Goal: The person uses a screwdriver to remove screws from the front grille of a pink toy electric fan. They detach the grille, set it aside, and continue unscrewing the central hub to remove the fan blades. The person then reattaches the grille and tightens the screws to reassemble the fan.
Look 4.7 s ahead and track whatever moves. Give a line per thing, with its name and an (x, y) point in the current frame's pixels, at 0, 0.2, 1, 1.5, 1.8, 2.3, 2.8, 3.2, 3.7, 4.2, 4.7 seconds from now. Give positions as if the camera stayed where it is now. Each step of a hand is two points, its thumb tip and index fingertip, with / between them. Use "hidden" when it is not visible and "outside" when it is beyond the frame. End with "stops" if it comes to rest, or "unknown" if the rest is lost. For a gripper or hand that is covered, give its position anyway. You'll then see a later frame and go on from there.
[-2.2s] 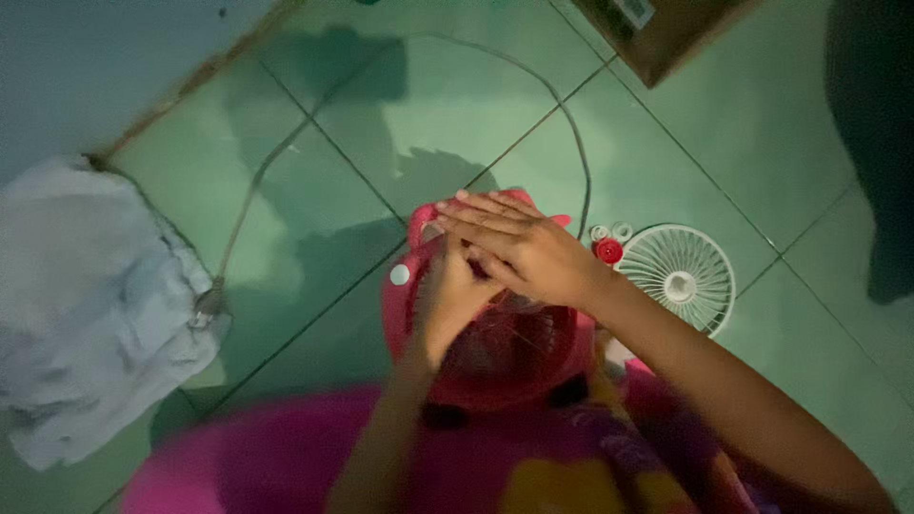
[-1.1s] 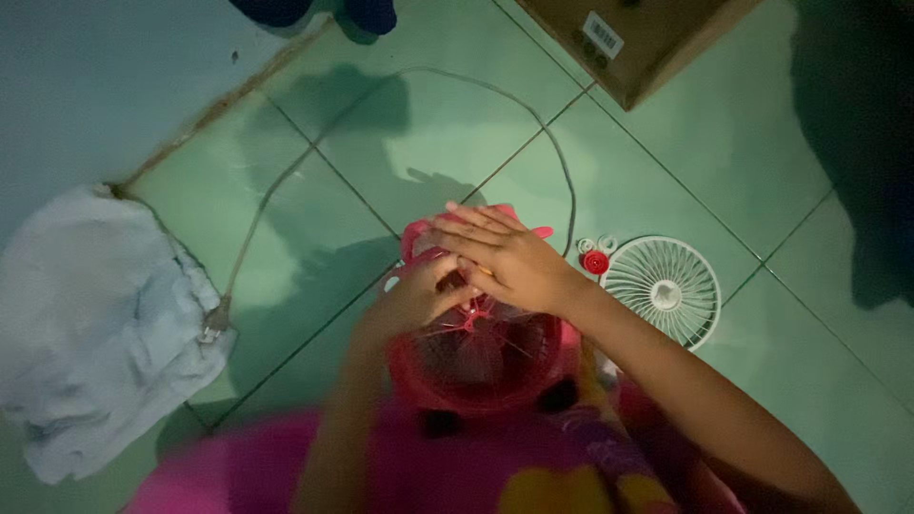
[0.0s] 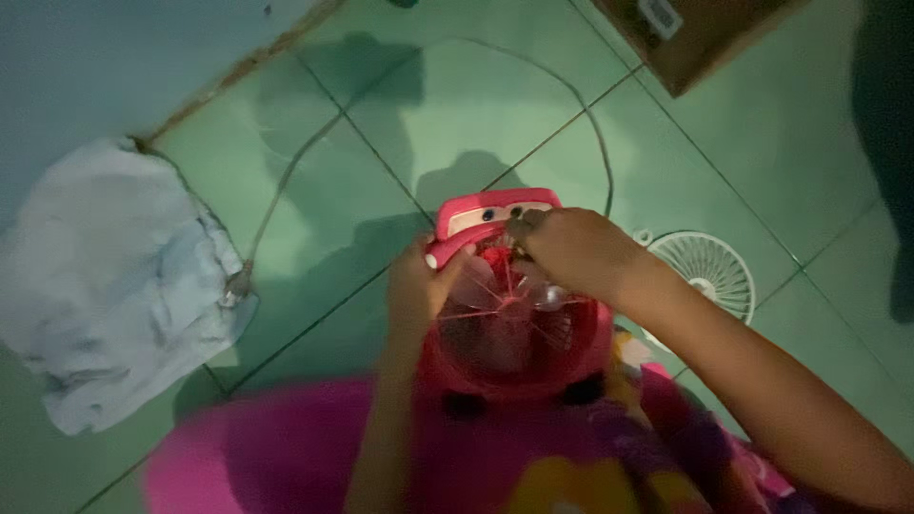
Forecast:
pink car-shaped electric fan: (511, 297) (516, 299) (553, 316) (558, 319) stops
black and yellow screwdriver: (520, 253) (529, 267) (607, 305) (613, 300) (631, 298) (606, 289) (608, 329) (611, 313) (591, 291) (619, 291) (595, 295)
left hand: (471, 251)/(444, 244) (473, 256)/(444, 238) (518, 285)/(487, 250) (530, 283)/(496, 249) (542, 288)/(509, 253) (531, 283)/(512, 238) (529, 292)/(506, 246) (527, 291)/(512, 247) (523, 286)/(503, 240) (527, 294)/(508, 252) (526, 291)/(508, 250)
right hand: (516, 266)/(518, 233) (540, 298)/(515, 257) (608, 330)/(617, 290) (617, 309)/(630, 281) (667, 284)/(662, 300) (658, 316)/(606, 283) (627, 369)/(607, 330) (615, 325)/(625, 337) (649, 313)/(595, 288) (644, 282)/(650, 279) (647, 320)/(598, 283)

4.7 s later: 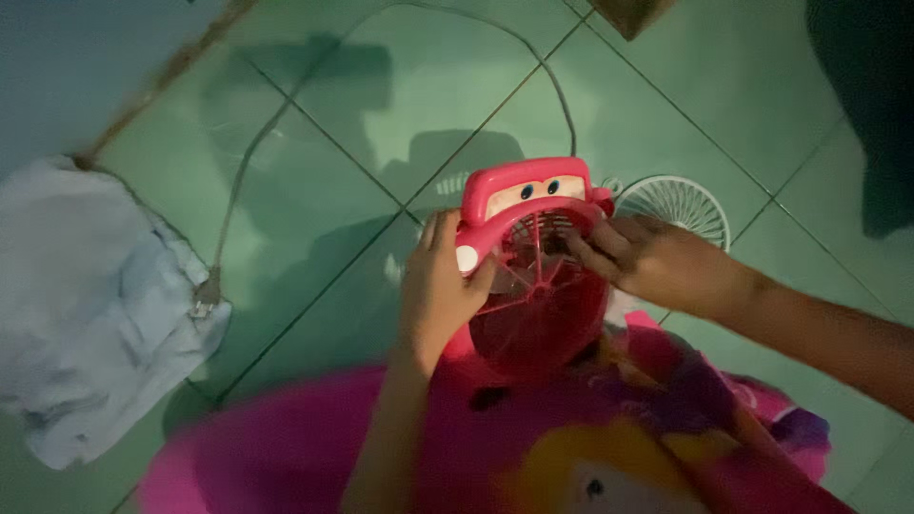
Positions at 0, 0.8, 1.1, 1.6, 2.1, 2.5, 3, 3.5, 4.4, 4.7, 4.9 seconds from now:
black and yellow screwdriver: (566, 246) (586, 245) (572, 242) (589, 240) (589, 255) (583, 246) (581, 249) (594, 245) (562, 264) (568, 264) (587, 263)
right hand: (621, 264)/(566, 233) (591, 248)/(609, 236) (617, 255)/(587, 232) (623, 261)/(569, 255) (613, 245)/(634, 301) (626, 253)/(595, 227) (599, 290)/(595, 247) (605, 243)/(627, 265) (612, 284)/(580, 277) (588, 298)/(591, 271) (601, 271)/(599, 251)

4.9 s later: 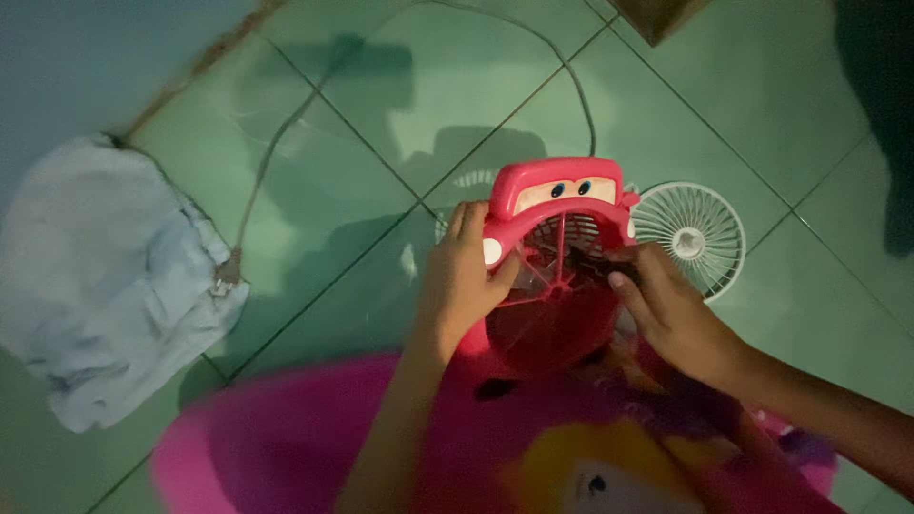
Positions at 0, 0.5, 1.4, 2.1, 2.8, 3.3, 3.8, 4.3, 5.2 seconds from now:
pink car-shaped electric fan: (551, 271) (552, 270) (557, 275) (559, 274) (562, 277) (560, 274) (560, 277) (558, 272) (570, 273)
black and yellow screwdriver: (600, 267) (596, 283) (594, 287) (593, 287) (601, 300) (588, 288) (594, 289) (589, 298) (610, 304)
left hand: (514, 254)/(489, 209) (519, 251)/(497, 212) (521, 257)/(500, 212) (528, 256)/(506, 211) (527, 265)/(504, 218) (529, 255)/(509, 210) (523, 263)/(502, 212) (526, 252)/(502, 211) (536, 260)/(514, 208)
right hand: (613, 276)/(612, 256) (588, 279)/(609, 313) (588, 308)/(616, 261) (604, 323)/(628, 313) (597, 294)/(589, 306) (592, 322)/(610, 311) (577, 310)/(599, 267) (577, 305)/(589, 328) (608, 294)/(611, 326)

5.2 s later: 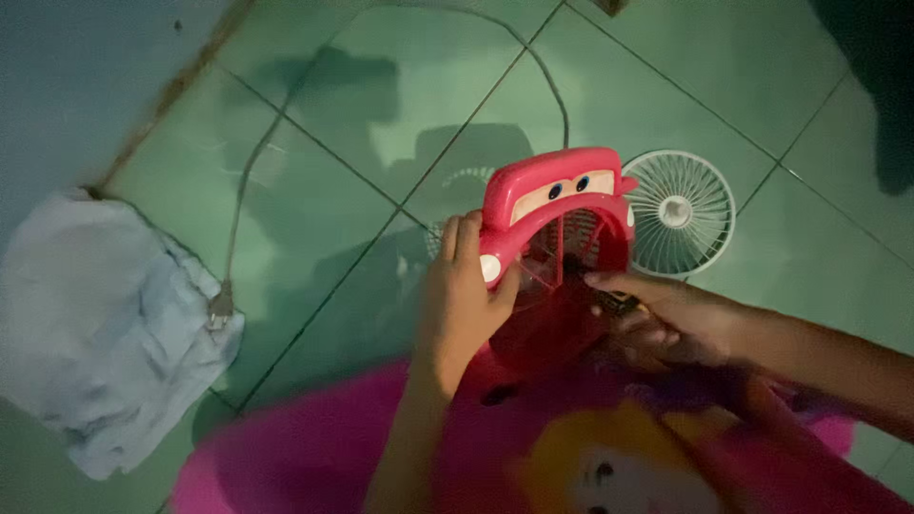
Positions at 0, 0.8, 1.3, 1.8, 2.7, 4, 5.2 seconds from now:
black and yellow screwdriver: (600, 288) (600, 283) (586, 277) stops
right hand: (596, 280)/(604, 309) (597, 272)/(598, 305) (582, 315)/(616, 263) (578, 288)/(603, 312) (595, 273)/(600, 304) (602, 257)/(598, 264) (586, 300)/(583, 293)

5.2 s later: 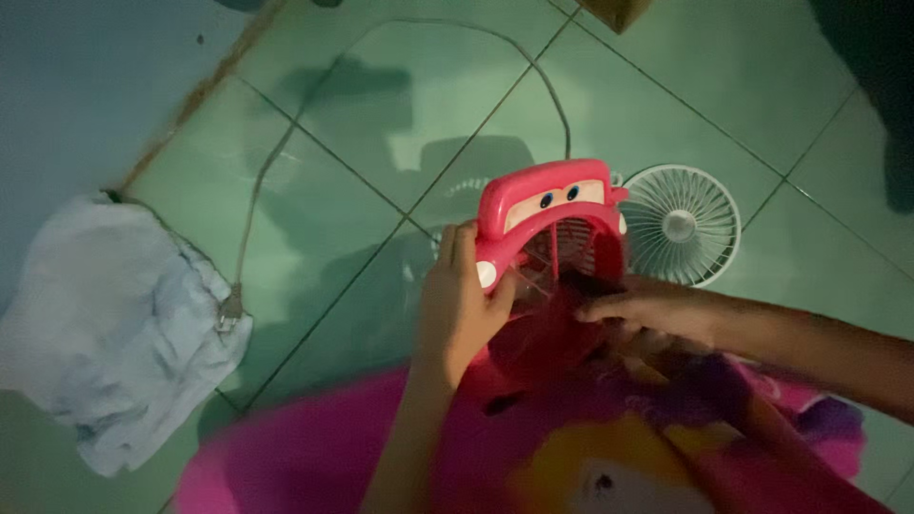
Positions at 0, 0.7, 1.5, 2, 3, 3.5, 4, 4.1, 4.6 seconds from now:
black and yellow screwdriver: (591, 287) (598, 274) (578, 275) (588, 285) (597, 266) (596, 264) (598, 264) (598, 266) (596, 255)
right hand: (587, 311)/(585, 304) (601, 279)/(610, 301) (632, 343)/(582, 271) (600, 287)/(619, 300) (606, 273)/(619, 245) (595, 285)/(617, 231) (609, 300)/(584, 254) (597, 301)/(579, 252) (599, 283)/(604, 226)

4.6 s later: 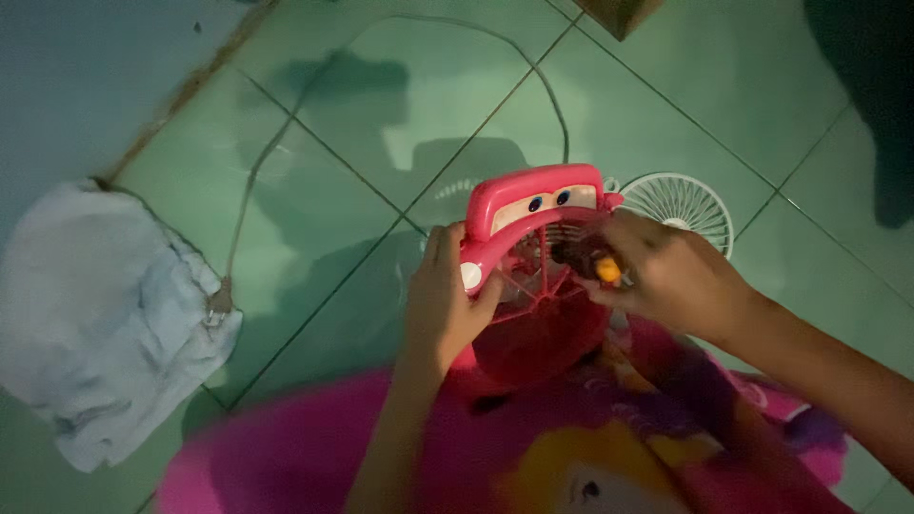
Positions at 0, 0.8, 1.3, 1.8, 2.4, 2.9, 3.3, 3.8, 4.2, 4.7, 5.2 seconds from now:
pink car-shaped electric fan: (534, 280) (527, 279) (525, 278) (527, 277) (527, 276) (525, 275) (526, 274) (519, 277) (514, 280) stops
black and yellow screwdriver: (586, 260) (583, 229) (577, 225) (571, 226) (584, 219) (577, 225) (580, 223) (556, 234) (582, 233) (571, 232) (575, 229)
left hand: (495, 273)/(471, 228) (484, 268)/(457, 228) (483, 268)/(451, 226) (485, 267)/(455, 227) (483, 270)/(453, 225) (480, 270)/(452, 226) (480, 268)/(453, 226) (473, 270)/(444, 231) (465, 275)/(435, 237) stops
right hand: (589, 288)/(595, 231) (587, 243)/(602, 208) (577, 242)/(599, 202) (568, 245)/(589, 204) (581, 241)/(607, 204) (574, 239)/(600, 205) (577, 239)/(600, 204) (555, 259)/(585, 204) (574, 249)/(596, 208) (568, 248)/(592, 215) (569, 243)/(594, 211)

